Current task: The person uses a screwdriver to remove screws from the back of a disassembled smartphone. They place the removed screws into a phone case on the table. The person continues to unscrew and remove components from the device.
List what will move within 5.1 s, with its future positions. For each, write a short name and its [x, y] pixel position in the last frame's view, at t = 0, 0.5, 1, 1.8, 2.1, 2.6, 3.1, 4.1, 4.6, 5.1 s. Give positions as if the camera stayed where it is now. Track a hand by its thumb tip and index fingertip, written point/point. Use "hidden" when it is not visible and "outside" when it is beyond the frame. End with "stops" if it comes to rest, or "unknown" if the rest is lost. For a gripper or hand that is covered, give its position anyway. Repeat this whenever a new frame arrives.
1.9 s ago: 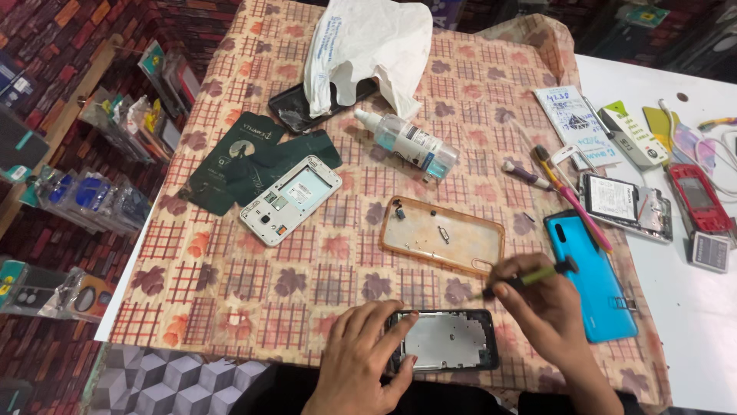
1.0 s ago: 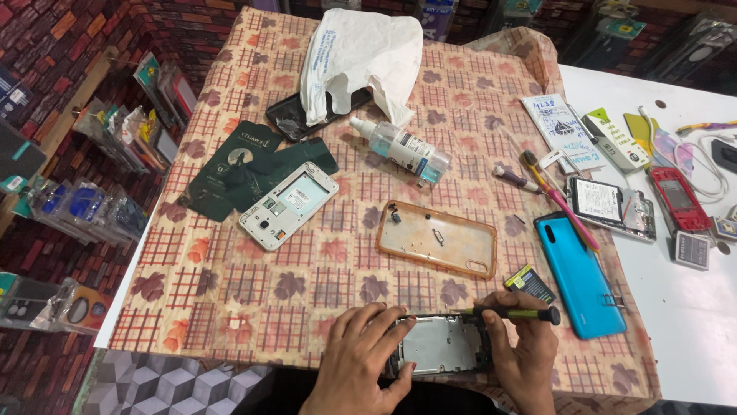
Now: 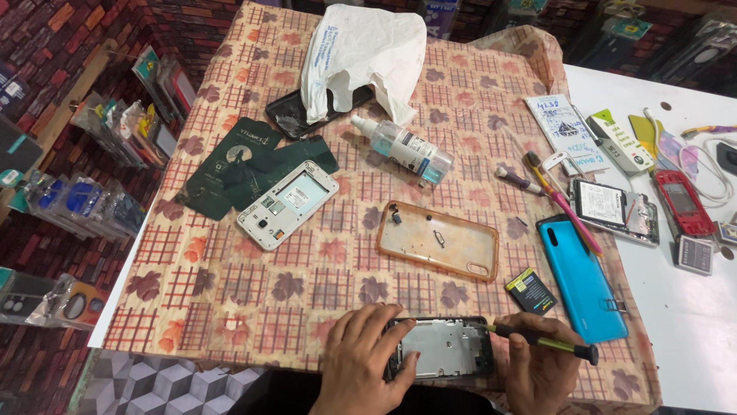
black and green precision screwdriver: [533, 339] [524, 347] [524, 348] [523, 346] [518, 346] [516, 343] [512, 344] [511, 353] stops
left hand: [411, 357]/[406, 324] [408, 363]/[430, 327] [410, 363]/[431, 327] [411, 363]/[433, 326] [411, 360]/[431, 326] [441, 357]/[440, 342] [444, 360]/[435, 352] [445, 369]/[436, 359] stops
right hand: [512, 335]/[542, 321] [508, 342]/[534, 328] [508, 343]/[534, 327] [507, 344]/[533, 326] [501, 345]/[523, 326] [502, 344]/[518, 325] [497, 344]/[513, 326] [499, 355]/[516, 334] stops

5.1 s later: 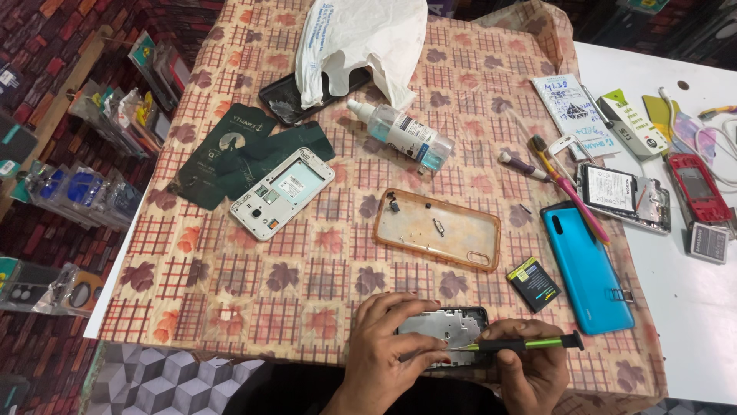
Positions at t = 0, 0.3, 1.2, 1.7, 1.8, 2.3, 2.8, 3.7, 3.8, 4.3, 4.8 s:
black and green precision screwdriver: [517, 345] [516, 345] [515, 344] [512, 350] [512, 349] [534, 342] [514, 340] [525, 345] [525, 344] [540, 326] [531, 317]
left hand: [448, 361]/[440, 349] [448, 363]/[440, 351] [447, 362]/[439, 351] [446, 360]/[439, 348] [446, 360]/[438, 349] [428, 338]/[438, 323] [433, 382]/[421, 319] [421, 360]/[429, 337] [430, 363]/[428, 338] [422, 361]/[431, 338] [434, 363]/[430, 345]
right hand: [505, 347]/[522, 326] [503, 345]/[533, 323] [502, 345]/[531, 321] [492, 351]/[570, 320] [496, 352]/[578, 324] [522, 343]/[614, 328] [497, 347]/[575, 319] [519, 349]/[602, 322] [517, 351]/[602, 323] [528, 328]/[618, 309] [520, 320]/[605, 297]

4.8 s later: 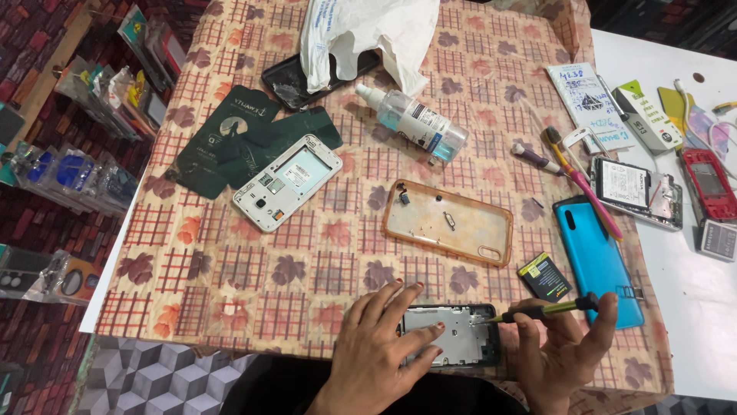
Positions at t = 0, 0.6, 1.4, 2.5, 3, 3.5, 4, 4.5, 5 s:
black and green precision screwdriver: [536, 311] [528, 314] [517, 316] [503, 318] [501, 311] [522, 325] [513, 210] [456, 202] [462, 205]
left hand: [437, 355]/[433, 337] [439, 351]/[436, 335] [440, 350]/[438, 335] [443, 349]/[445, 330] [454, 377]/[444, 336] [457, 374]/[445, 333] [435, 373]/[438, 344] [436, 379]/[426, 359] [437, 388]/[422, 350]
right hand: [524, 314]/[612, 292] [513, 314]/[595, 300] [508, 326]/[554, 308] [495, 335]/[528, 315] [493, 326]/[540, 309] [490, 321]/[568, 323] [498, 227]/[555, 179] [446, 218]/[487, 176] [453, 220]/[497, 179]

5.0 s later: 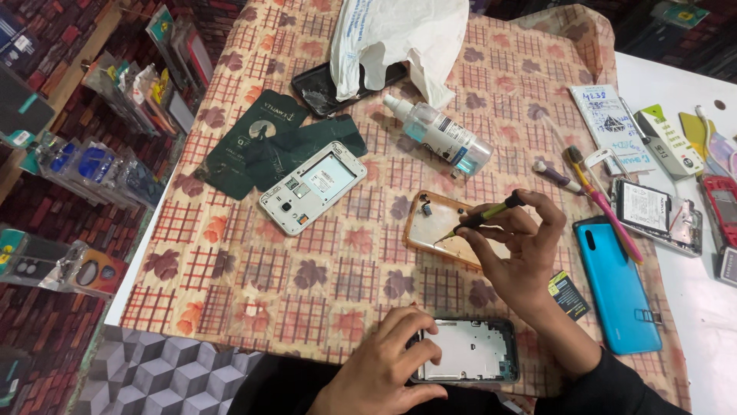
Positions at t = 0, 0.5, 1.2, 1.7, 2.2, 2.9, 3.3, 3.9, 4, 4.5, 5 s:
black and green precision screwdriver: [479, 219] [515, 297] [485, 326] [497, 333] [526, 360] [523, 361] [526, 360] [526, 361] [526, 361] [525, 369] [520, 370]
left hand: [444, 402]/[430, 362] [441, 402]/[427, 327] [438, 393]/[420, 317] stops
right hand: [468, 233]/[516, 196] [498, 313]/[572, 279] [471, 339]/[535, 304] [483, 345]/[546, 314] [514, 363]/[585, 344] [513, 366]/[581, 344] [514, 364]/[583, 345] [515, 365]/[584, 344] [514, 366]/[585, 345] [517, 384]/[559, 349] [576, 362]/[508, 360]

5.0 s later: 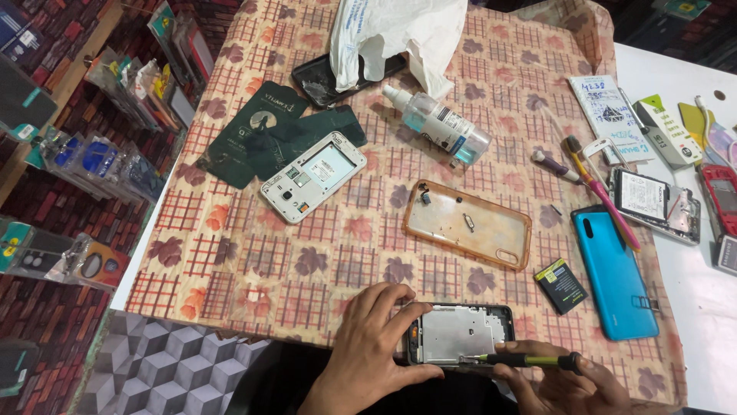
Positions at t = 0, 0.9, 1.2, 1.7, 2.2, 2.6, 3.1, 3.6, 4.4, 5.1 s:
black and green precision screwdriver: [519, 360] [495, 353] [504, 350] [497, 364] [491, 360] [500, 339] [515, 315] [487, 218] [487, 217] [473, 294]
right hand: [575, 351]/[508, 351] [485, 377]/[517, 353] [486, 363]/[544, 347] [517, 390]/[529, 365] [495, 383]/[520, 363] [483, 352]/[533, 323] [503, 318]/[542, 321] [477, 227]/[525, 211] [479, 226]/[528, 208] [467, 302]/[521, 272]

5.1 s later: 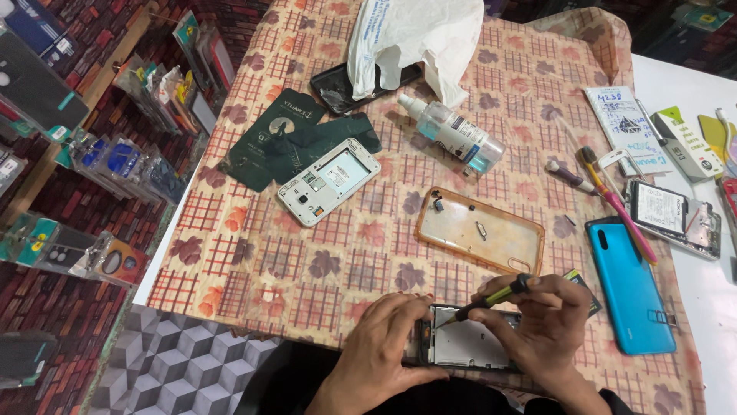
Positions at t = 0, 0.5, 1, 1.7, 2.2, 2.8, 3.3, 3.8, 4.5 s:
black and green precision screwdriver: [484, 303] [477, 308] [477, 308] [476, 313] [480, 309] [476, 312] [476, 322] stops
right hand: [477, 311]/[533, 282] [471, 321]/[521, 289] [470, 321]/[520, 292] [469, 327]/[518, 298] [475, 324]/[527, 294] [470, 327]/[521, 298] [473, 339]/[521, 311] [474, 339]/[523, 312] [465, 341]/[493, 315]

